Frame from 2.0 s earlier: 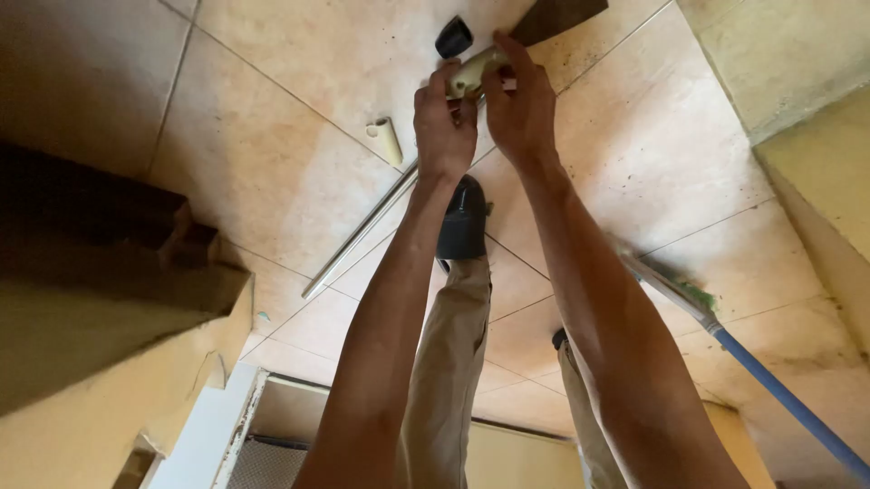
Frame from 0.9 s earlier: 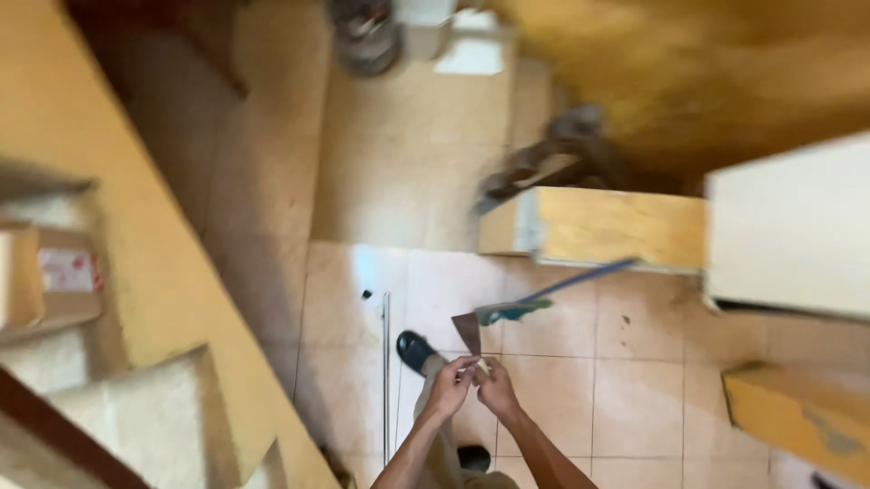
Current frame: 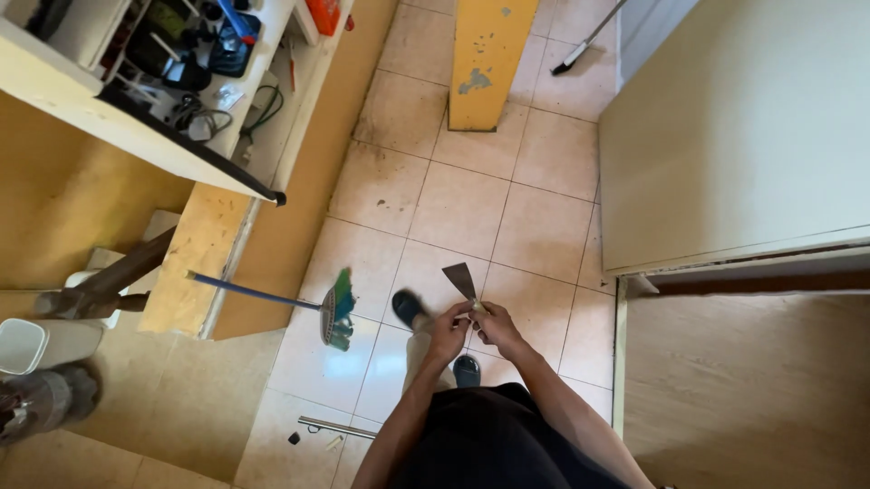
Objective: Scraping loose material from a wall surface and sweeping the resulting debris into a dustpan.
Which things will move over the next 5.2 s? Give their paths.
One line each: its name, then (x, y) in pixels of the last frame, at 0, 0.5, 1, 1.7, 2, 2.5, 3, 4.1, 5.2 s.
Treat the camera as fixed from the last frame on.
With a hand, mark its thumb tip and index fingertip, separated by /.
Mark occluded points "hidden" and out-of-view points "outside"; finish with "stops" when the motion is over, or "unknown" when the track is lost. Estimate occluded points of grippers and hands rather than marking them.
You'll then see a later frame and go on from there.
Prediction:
metal paint scraper with pale yellow handle: (468, 291) (479, 209) (481, 128) (514, 36) (502, 21) (485, 12) (479, 20) (479, 35) (479, 61)
left hand: (466, 318)/(473, 301) (473, 233)/(481, 218) (479, 151)/(486, 134) (543, 56)/(524, 37) (535, 38)/(511, 26) (523, 13)/(494, 15) (519, 24)/(490, 22) (511, 36)/(486, 37) (511, 60)/(487, 64)
right hand: (473, 313)/(469, 314) (478, 227)/(484, 231) (487, 137)/(492, 149) (528, 42)/(538, 44) (514, 24)/(525, 21) (491, 12)/(505, 7) (486, 18)/(496, 12) (486, 35)/(497, 30) (489, 62)/(497, 57)

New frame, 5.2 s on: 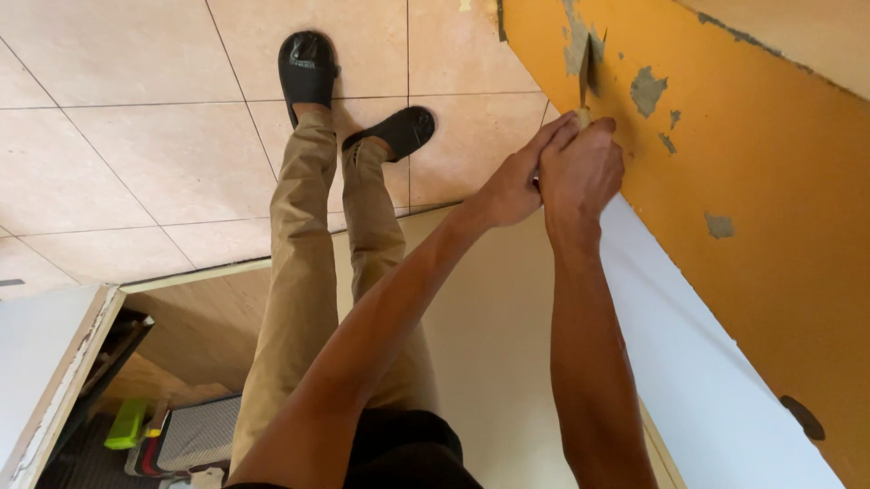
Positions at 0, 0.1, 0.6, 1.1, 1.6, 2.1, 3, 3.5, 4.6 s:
metal paint scraper with pale yellow handle: (583, 90) (596, 106) (592, 68) (603, 79) (561, 30) (569, 74) (567, 108) (541, 72) (573, 134)
left hand: (564, 186)/(571, 114) (570, 206)/(583, 134) (568, 174)/(578, 93) (561, 193)/(585, 110) (548, 129)/(548, 52) (549, 176)/(560, 98) (528, 209)/(554, 135) (526, 166)/(527, 109) (543, 230)/(559, 168)
right hand: (570, 127)/(581, 145) (582, 143)/(593, 163) (581, 99)/(591, 118) (587, 118)/(597, 137) (554, 59)/(565, 76) (560, 101)/(571, 124) (556, 133)/(568, 142) (531, 97)/(543, 114) (566, 158)/(577, 177)

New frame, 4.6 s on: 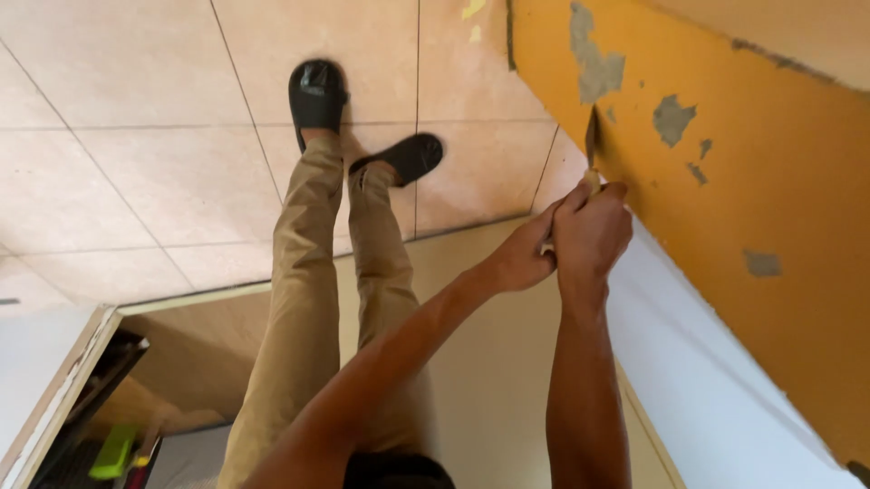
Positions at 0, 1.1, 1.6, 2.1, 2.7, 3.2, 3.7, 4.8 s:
metal paint scraper with pale yellow handle: (591, 155) (599, 146) (604, 142) (599, 168) (582, 167) (582, 159) (584, 162) (607, 139)
left hand: (560, 255)/(577, 190) (560, 251)/(585, 185) (557, 247)/(586, 184) (539, 269)/(584, 207) (533, 253)/(564, 200) (535, 245)/(562, 192) (535, 248)/(562, 195) (562, 241)/(596, 170)
right hand: (585, 179)/(596, 199) (591, 174)/(603, 187) (595, 172)/(608, 182) (590, 205)/(594, 210) (568, 201)/(572, 200) (568, 194)/(575, 192) (568, 199)/(579, 194) (595, 172)/(612, 188)

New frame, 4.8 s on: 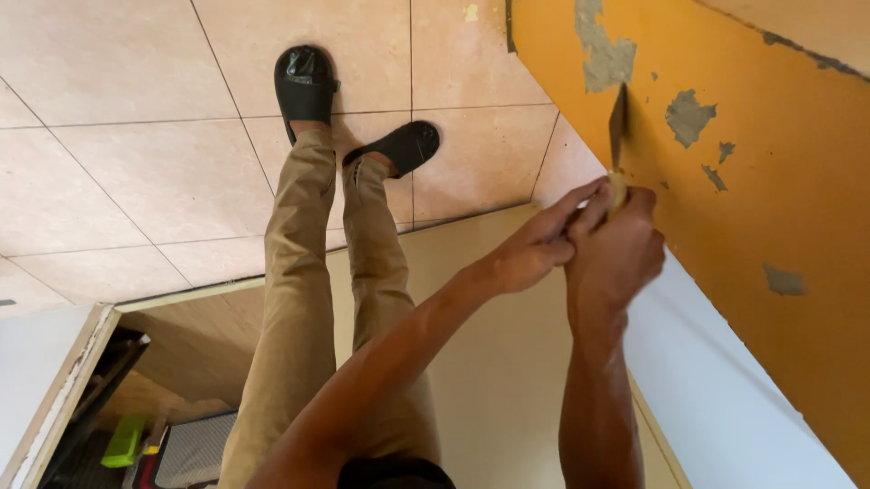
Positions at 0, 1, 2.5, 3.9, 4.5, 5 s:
metal paint scraper with pale yellow handle: (616, 152) (628, 173) (616, 165) (587, 109) (591, 144) (597, 160)
left hand: (567, 257)/(603, 183) (582, 277)/(615, 200) (580, 271)/(603, 195) (557, 202)/(576, 137) (565, 239)/(577, 175) (593, 261)/(582, 197)
right hand: (602, 187)/(619, 203) (620, 211)/(627, 216) (609, 203)/(617, 201) (580, 140)/(591, 143) (583, 176)/(598, 179) (587, 193)/(596, 205)

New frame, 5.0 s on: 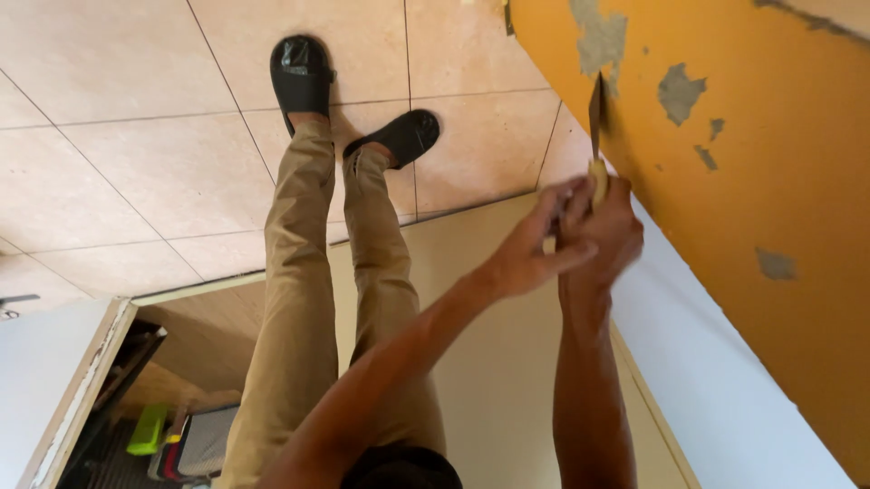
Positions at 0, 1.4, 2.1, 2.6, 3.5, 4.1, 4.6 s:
metal paint scraper with pale yellow handle: (595, 143) (753, 301) (774, 317) (770, 313) (740, 298) (726, 296) (653, 227)
left hand: (592, 248)/(580, 181) (697, 459)/(731, 365) (698, 449)/(745, 375) (696, 445)/(735, 363) (679, 413)/(706, 333) (667, 415)/(697, 341) (627, 325)/(627, 258)
right hand: (585, 178)/(597, 190) (733, 360)/(744, 361) (765, 379)/(792, 366) (760, 377)/(782, 363) (731, 357)/(745, 342) (712, 344)/(730, 337) (641, 267)/(650, 265)

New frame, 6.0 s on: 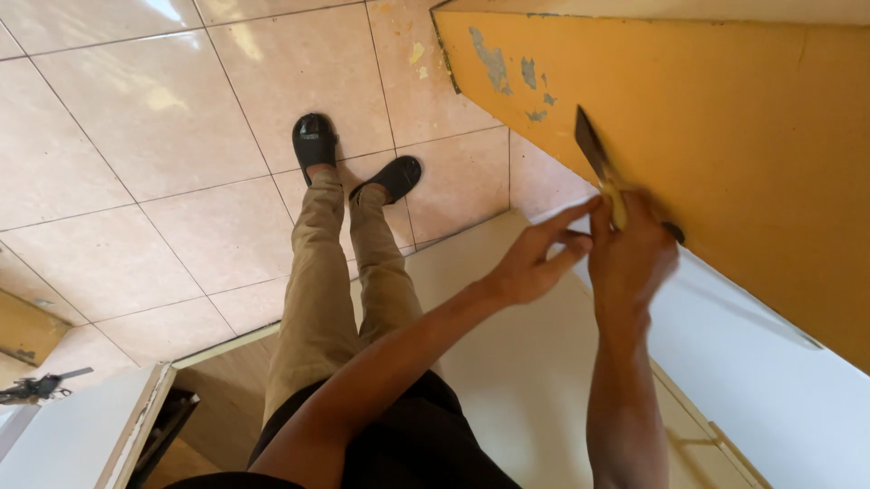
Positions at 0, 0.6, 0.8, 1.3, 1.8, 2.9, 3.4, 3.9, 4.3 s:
metal paint scraper with pale yellow handle: (600, 168) (584, 163) (617, 177) (616, 185) (587, 158) (540, 97) (545, 95) (536, 91) (549, 91)
left hand: (586, 244)/(596, 201) (575, 237)/(582, 193) (591, 248)/(609, 206) (591, 253)/(606, 216) (573, 227)/(584, 186) (541, 165)/(544, 126) (539, 163)/(543, 124) (533, 157)/(534, 115) (541, 161)/(547, 121)
right hand: (603, 199)/(616, 194) (590, 194)/(603, 195) (620, 210)/(630, 202) (621, 217)/(628, 213) (592, 189)/(602, 189) (545, 124)/(552, 124) (547, 126)/(556, 125) (539, 119)/(547, 117) (551, 120)/(561, 115)

